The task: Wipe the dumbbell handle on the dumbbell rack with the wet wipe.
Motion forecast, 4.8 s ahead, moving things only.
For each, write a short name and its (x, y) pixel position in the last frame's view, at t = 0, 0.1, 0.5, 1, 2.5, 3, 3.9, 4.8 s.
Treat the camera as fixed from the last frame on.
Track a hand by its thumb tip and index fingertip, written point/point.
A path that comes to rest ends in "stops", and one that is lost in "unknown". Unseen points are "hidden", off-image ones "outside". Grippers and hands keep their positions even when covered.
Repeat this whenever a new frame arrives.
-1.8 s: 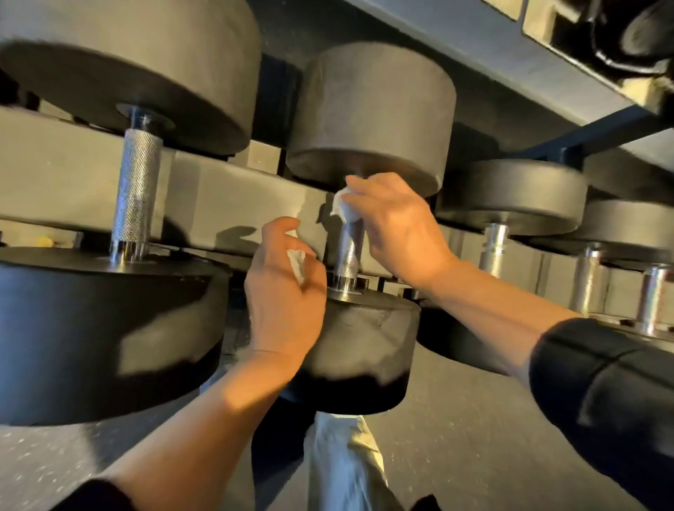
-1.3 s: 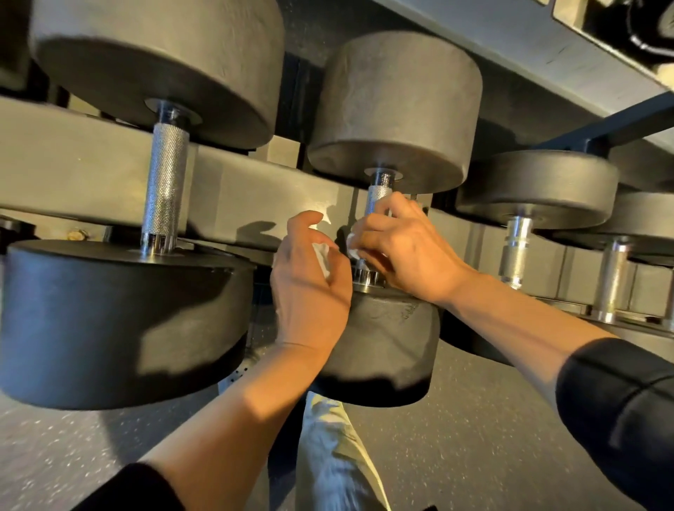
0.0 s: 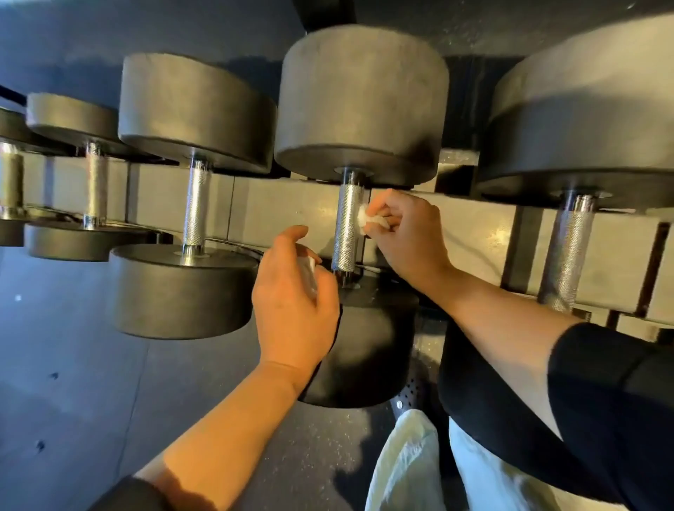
crumpled white wet wipe: (371, 219) (368, 231) (379, 212) (363, 281) (342, 267) (329, 215) (327, 248) (228, 201)
small white spray bottle: (307, 273) (308, 274) (306, 275) (306, 275) (304, 274) (240, 231) hidden (129, 228)
left hand: (321, 260)/(306, 228) (321, 259)/(305, 227) (319, 263)/(303, 228) (320, 262)/(302, 231) (327, 259)/(308, 230) (248, 229)/(244, 193) (240, 252)/(246, 206) (150, 225)/(126, 175)
right hand: (368, 221)/(366, 213) (369, 234)/(367, 228) (383, 217)/(379, 213) (366, 276)/(358, 280) (332, 264)/(332, 267) (348, 230)/(335, 224) (336, 253)/(330, 242) (231, 205)/(225, 194)

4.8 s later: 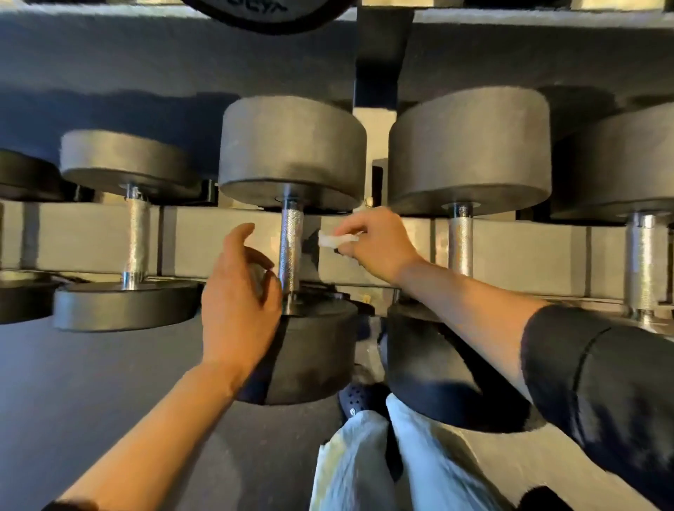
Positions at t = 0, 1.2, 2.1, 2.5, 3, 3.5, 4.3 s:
crumpled white wet wipe: (334, 240) (314, 223) (293, 233) (283, 270) (270, 261) (263, 218) (261, 287)
small white spray bottle: (257, 279) (251, 288) (242, 287) (220, 277) (216, 279) (214, 279) (194, 284)
left hand: (277, 274)/(256, 221) (263, 274)/(251, 245) (260, 274)/(240, 246) (228, 268)/(215, 242) (223, 274)/(218, 249) (225, 272)/(209, 245) (201, 274)/(191, 247)
right hand: (339, 244)/(329, 233) (309, 229)/(310, 223) (293, 234)/(285, 222) (291, 273)/(277, 263) (291, 273)/(273, 267) (268, 239)/(272, 231) (278, 285)/(259, 280)

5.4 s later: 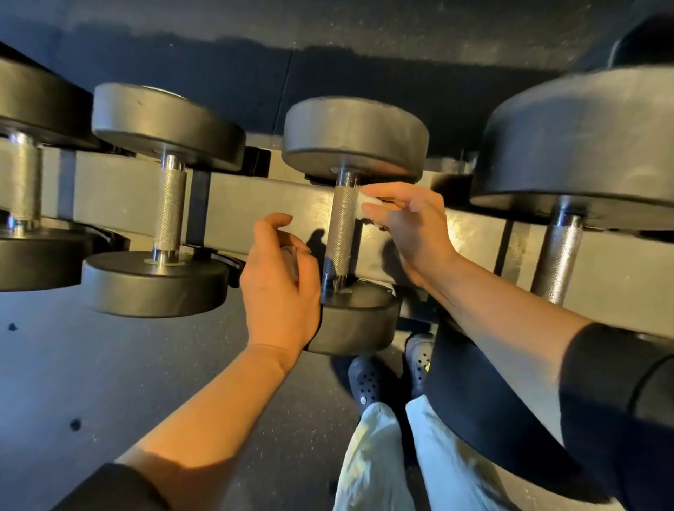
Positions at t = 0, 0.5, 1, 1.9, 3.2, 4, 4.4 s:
crumpled white wet wipe: (366, 205) (356, 273) (356, 283) (352, 266) (322, 241) (317, 237) (310, 276)
small white spray bottle: (291, 262) (292, 261) (292, 262) (294, 262) (279, 255) (265, 260) (267, 264)
left hand: (302, 245)/(294, 219) (302, 246)/(299, 221) (301, 245)/(294, 219) (306, 247)/(297, 217) (291, 250)/(279, 218) (275, 256)/(262, 223) (278, 259)/(264, 227)
right hand: (365, 204)/(362, 189) (359, 270)/(357, 256) (348, 284)/(351, 274) (347, 266)/(345, 255) (341, 257)/(320, 250) (343, 243)/(323, 247) (323, 267)/(304, 261)

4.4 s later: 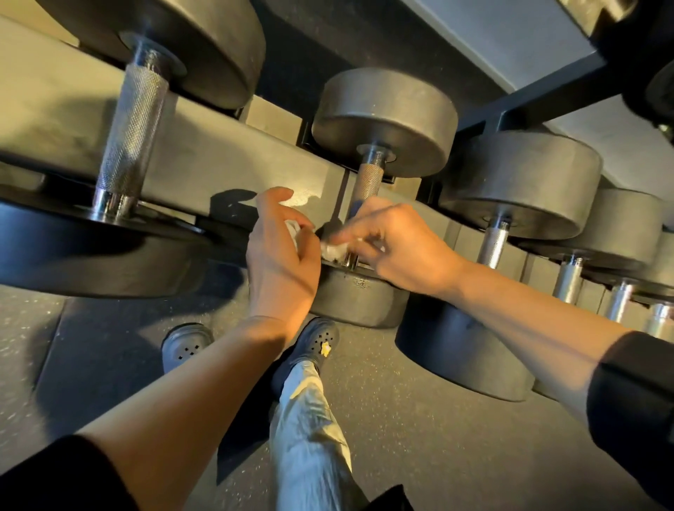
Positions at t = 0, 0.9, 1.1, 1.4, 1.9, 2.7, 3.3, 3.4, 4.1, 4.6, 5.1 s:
crumpled white wet wipe: (334, 251) (352, 186) (359, 223) (398, 192) (381, 237) (190, 112) (158, 150) (150, 180) (132, 147) (109, 56) (105, 189)
small white spray bottle: (294, 234) (308, 217) (325, 209) (339, 209) (338, 215) (6, 117) (14, 141) (16, 142) (20, 144) (0, 129) outside
left hand: (310, 229)/(295, 190) (319, 224)/(324, 185) (338, 205)/(335, 169) (347, 204)/(357, 177) (348, 212)/(357, 178) (61, 113)/(40, 49) (67, 141)/(44, 81) (68, 147)/(44, 82) (63, 147)/(48, 88) (43, 128)/(23, 75) (22, 133)/outside
right hand: (351, 242)/(329, 234) (373, 221)/(349, 201) (383, 243)/(355, 231) (391, 210)/(398, 173) (375, 241)/(377, 228) (195, 109)/(184, 93) (149, 147)/(155, 131) (141, 181)/(144, 167) (111, 149)/(125, 144) (119, 82)/(106, 65) (138, 202)/(105, 203)

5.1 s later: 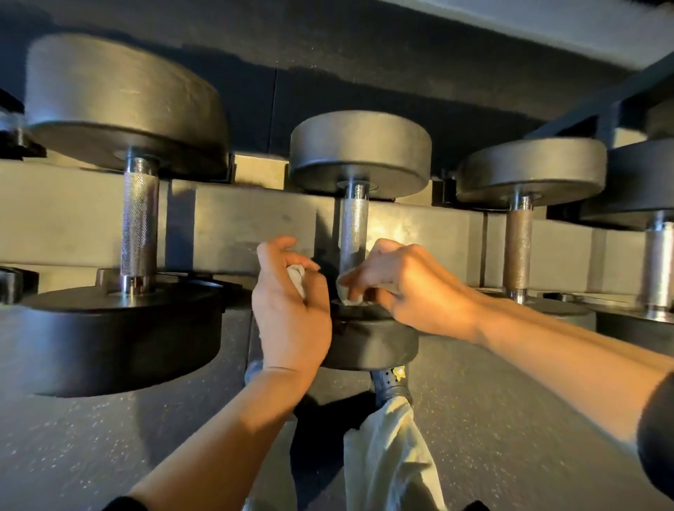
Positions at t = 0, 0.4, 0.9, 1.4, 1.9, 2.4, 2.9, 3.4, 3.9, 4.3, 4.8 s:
crumpled white wet wipe: (349, 289) (330, 220) (328, 230) (336, 294) (170, 187) (163, 223) (162, 182) (151, 265) (132, 271) (89, 173) (102, 281)
small white spray bottle: (297, 280) (292, 280) (293, 280) (268, 286) (51, 261) (40, 279) (29, 272) (29, 270) (34, 273) (33, 275) (7, 262)
left hand: (310, 269)/(300, 240) (312, 273)/(292, 241) (303, 267)/(290, 247) (284, 270)/(275, 251) (78, 253)/(64, 217) (67, 265)/(52, 231) (48, 263)/(46, 231) (54, 265)/(43, 220) (56, 267)/(50, 233) (64, 263)/(45, 231) (33, 243)/(7, 222)
right hand: (368, 292)/(354, 299) (341, 234)/(330, 225) (346, 262)/(329, 253) (354, 284)/(318, 293) (181, 187)/(167, 166) (156, 228)/(152, 227) (160, 188)/(152, 174) (136, 259)/(134, 264) (130, 267)/(117, 271) (109, 189)/(90, 180) (120, 279)/(92, 283)

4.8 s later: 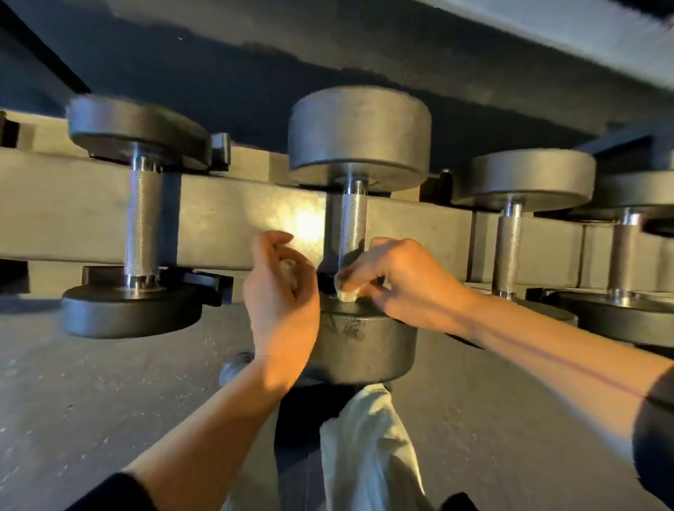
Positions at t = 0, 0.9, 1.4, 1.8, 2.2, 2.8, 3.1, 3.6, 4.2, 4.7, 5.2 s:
crumpled white wet wipe: (347, 288) (327, 227) (327, 255) (337, 289) (224, 207) (170, 189) (165, 269) (165, 223) (154, 244) (145, 199) (126, 196)
small white spray bottle: (289, 273) (290, 274) (290, 274) (287, 275) (150, 276) (65, 266) (66, 265) (69, 266) (74, 266) (78, 268) (79, 270)
left hand: (301, 256)/(293, 239) (302, 264)/(290, 238) (301, 262)/(289, 239) (298, 264)/(287, 240) (171, 261)/(157, 236) (82, 248)/(65, 222) (83, 248)/(71, 225) (84, 252)/(74, 228) (88, 253)/(80, 227) (96, 253)/(79, 228) (100, 255)/(76, 228)
right hand: (361, 286)/(341, 290) (358, 256)/(332, 242) (356, 276)/(329, 271) (358, 294)/(337, 299) (243, 217)/(219, 207) (158, 190)/(155, 173) (160, 271)/(152, 263) (156, 224)/(152, 214) (141, 243)/(139, 236) (154, 213)/(139, 199) (144, 206)/(132, 192)

